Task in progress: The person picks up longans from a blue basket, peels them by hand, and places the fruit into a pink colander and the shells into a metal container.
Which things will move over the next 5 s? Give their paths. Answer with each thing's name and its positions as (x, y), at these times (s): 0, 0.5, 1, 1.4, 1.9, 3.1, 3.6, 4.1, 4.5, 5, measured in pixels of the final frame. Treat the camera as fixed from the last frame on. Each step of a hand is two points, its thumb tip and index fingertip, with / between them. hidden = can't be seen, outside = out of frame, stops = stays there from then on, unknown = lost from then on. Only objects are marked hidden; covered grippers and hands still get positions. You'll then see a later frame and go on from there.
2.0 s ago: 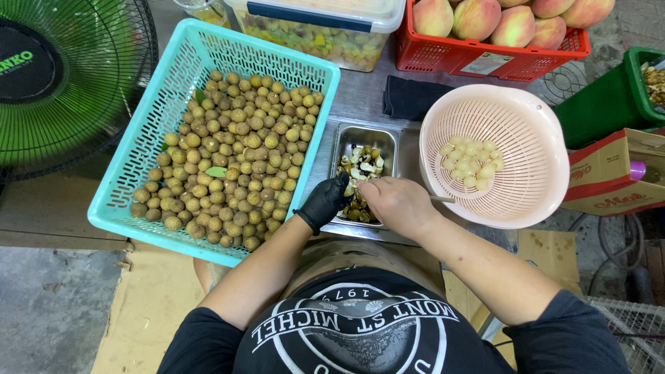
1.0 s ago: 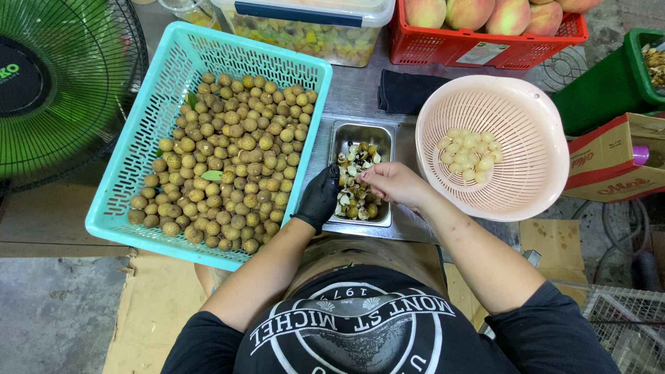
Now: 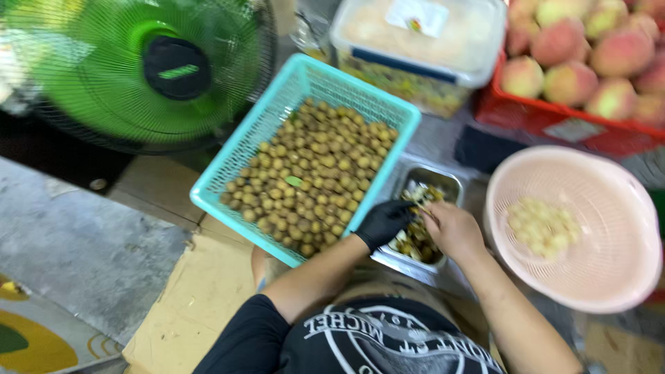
small metal pitting knife: (424, 210) (443, 207) (451, 208) (446, 212) (461, 208) (542, 250) hidden hidden hidden (517, 247)
longan: (414, 210) (421, 204) (433, 211) (429, 207) (432, 213) hidden hidden hidden hidden hidden
longan: hidden hidden hidden hidden hidden hidden hidden hidden (400, 182) (412, 198)
left hand: (413, 219)/(414, 207) (410, 201)/(419, 195) (424, 211)/(431, 207) (420, 208)/(427, 198) (426, 213)/(433, 202) (300, 176)/(306, 161) (304, 159)/(309, 150) (334, 141)/(343, 123) (388, 181)/(404, 170) (406, 198)/(416, 190)
right hand: (423, 216)/(424, 209) (431, 210)/(433, 208) (440, 210)/(445, 203) (436, 212)/(439, 201) (437, 213)/(440, 210) (528, 230)/(528, 226) (502, 235)/(483, 232) (472, 242)/(456, 237) (434, 217)/(426, 193) (431, 217)/(421, 192)

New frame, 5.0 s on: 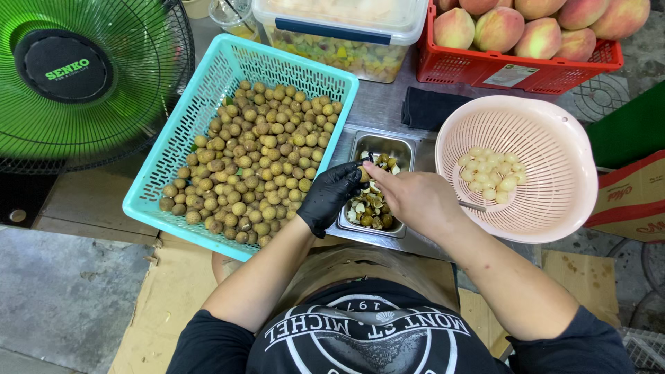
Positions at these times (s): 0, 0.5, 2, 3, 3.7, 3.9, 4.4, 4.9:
small metal pitting knife: (465, 205) hidden hidden (380, 202) (392, 183) (387, 189) stops
longan: (364, 172) (375, 194) (381, 184) (373, 190) (372, 190) (371, 189) (373, 191) (375, 194)
left hand: (357, 173)/(366, 164) (371, 195)/(378, 195) (375, 184)/(379, 169) (365, 178)/(372, 202) (373, 197)/(375, 181) (369, 199)/(371, 183) (363, 177)/(367, 166) (364, 194)/(368, 179)
right hand: (382, 189)/(368, 166) (389, 161)/(384, 149) (392, 196)/(399, 193) (378, 197)/(370, 202) (382, 186)/(377, 178) (378, 192)/(377, 181) (387, 193)/(389, 189) (383, 198)/(382, 182)

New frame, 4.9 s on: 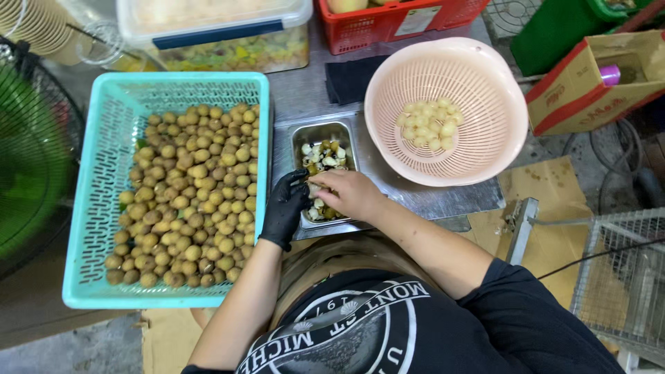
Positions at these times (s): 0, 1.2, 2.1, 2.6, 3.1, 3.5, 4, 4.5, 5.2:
small metal pitting knife: (320, 187) (462, 135) (335, 156) (325, 162) (328, 179) (330, 191) (337, 191) (335, 184) (359, 179)
longan: (312, 189) hidden (314, 180) (307, 175) (294, 167) hidden hidden hidden hidden
left hand: (304, 191)/(304, 174) (306, 192)/(304, 178) (306, 181)/(315, 167) (307, 187)/(307, 164) (290, 171)/(290, 152) (325, 144)/(324, 107) (214, 262)/(191, 199) (210, 189)/(205, 175) (258, 177)/(267, 163)
right hand: (316, 194)/(310, 178) (419, 145)/(414, 137) (324, 169)/(322, 164) (312, 174)/(316, 178) (334, 174)/(332, 183) (327, 201)/(339, 199) (326, 197)/(326, 188) (324, 196)/(329, 189) (301, 185)/(280, 167)

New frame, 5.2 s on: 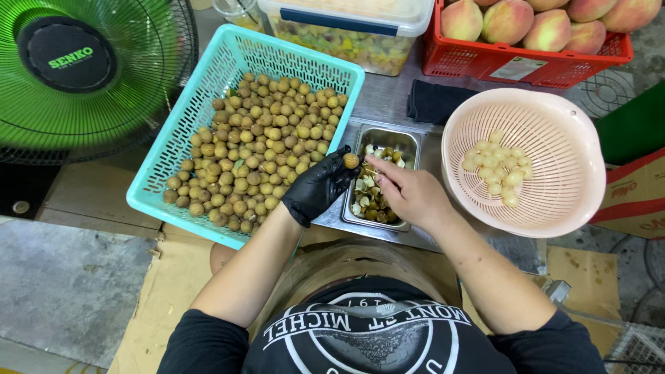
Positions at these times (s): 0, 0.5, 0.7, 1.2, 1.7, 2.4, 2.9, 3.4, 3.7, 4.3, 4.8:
small metal pitting knife: (428, 195) (459, 197) (447, 199) (447, 199) (377, 173) (448, 212) (454, 204) (384, 191) (378, 189) (380, 184) (381, 185)
longan: (351, 160) (365, 161) (363, 162) (369, 160) (363, 160) (366, 173) (368, 183) (366, 188) (362, 181) (371, 180) (373, 179)
left hand: (335, 160)/(346, 151) (356, 163)/(363, 151) (358, 163)/(364, 150) (363, 170)/(372, 165) (362, 170)/(363, 147) (360, 176)/(365, 171) (362, 177)/(372, 178) (363, 175)/(366, 192) (357, 168)/(364, 187) (375, 187)/(378, 175) (373, 187)/(374, 169)
right hand: (379, 180)/(367, 157) (382, 179)/(367, 157) (382, 175)/(367, 154) (381, 171)/(372, 156) (385, 178)/(383, 174) (379, 183)/(386, 180) (380, 190)/(387, 188) (379, 193)/(378, 200) (377, 186)/(372, 198) (382, 186)/(380, 186) (382, 184)/(381, 186)

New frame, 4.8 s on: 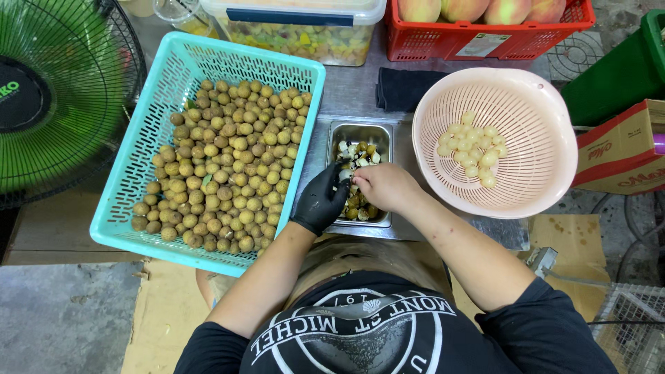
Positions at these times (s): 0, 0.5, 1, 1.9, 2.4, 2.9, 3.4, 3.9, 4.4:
small metal pitting knife: (354, 180) (357, 184) (359, 184) (467, 150) (451, 165) (429, 184) (437, 182) (419, 196) (392, 185)
longan: (345, 176) (346, 181) (349, 177) (445, 144) hidden hidden hidden hidden hidden
longan: hidden hidden hidden hidden hidden (319, 166) (333, 171) (336, 168) (341, 182)
left hand: (346, 184)/(345, 166) (345, 188)/(349, 174) (345, 179)/(354, 171) (337, 186)/(330, 160) (255, 177)/(254, 154) (309, 171)/(317, 152) (325, 172)/(334, 164) (331, 166)/(339, 162) (339, 175)/(348, 181)
right hand: (355, 179)/(355, 181) (357, 185)/(357, 187) (361, 186)/(357, 197) (441, 149)/(453, 134) (376, 193)/(368, 191) (342, 180)/(321, 152) (353, 185)/(332, 161) (347, 178)/(335, 161) (356, 161)/(349, 153)

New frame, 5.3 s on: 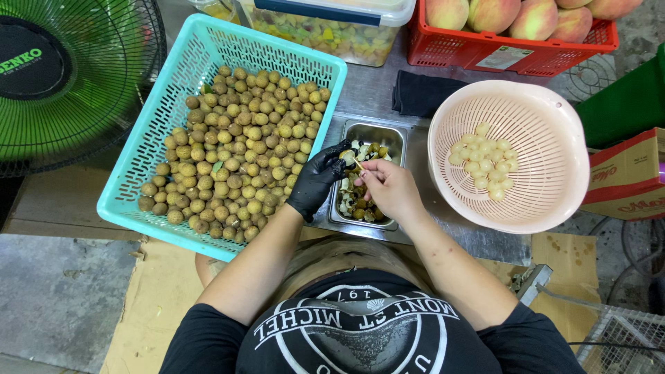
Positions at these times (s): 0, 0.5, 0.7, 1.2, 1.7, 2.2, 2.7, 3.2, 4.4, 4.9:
small metal pitting knife: (363, 169) (360, 171) (425, 211) (437, 203) (438, 192) (361, 187) (364, 175) (367, 164) (382, 166) (385, 171)
longan: (347, 157) (350, 163) (345, 179) (354, 177) (348, 186) (346, 183) (352, 166) (356, 175) (346, 153) (362, 172)
left hand: (344, 163)/(347, 144) (343, 164)/(349, 156) (346, 167)/(349, 177) (350, 174)/(352, 165) (351, 195)/(354, 192) (341, 164)/(352, 191) (348, 173)/(354, 158) (354, 177)/(356, 165) (335, 151)/(345, 145) (352, 165)/(356, 158)
right hand: (364, 173)/(361, 168) (360, 173)/(360, 166) (357, 184)/(362, 181) (365, 180)/(375, 183) (364, 189)/(369, 189) (359, 187)/(354, 197) (371, 184)/(372, 183) (365, 172)/(370, 170) (371, 178)/(368, 175) (367, 175)/(366, 168)

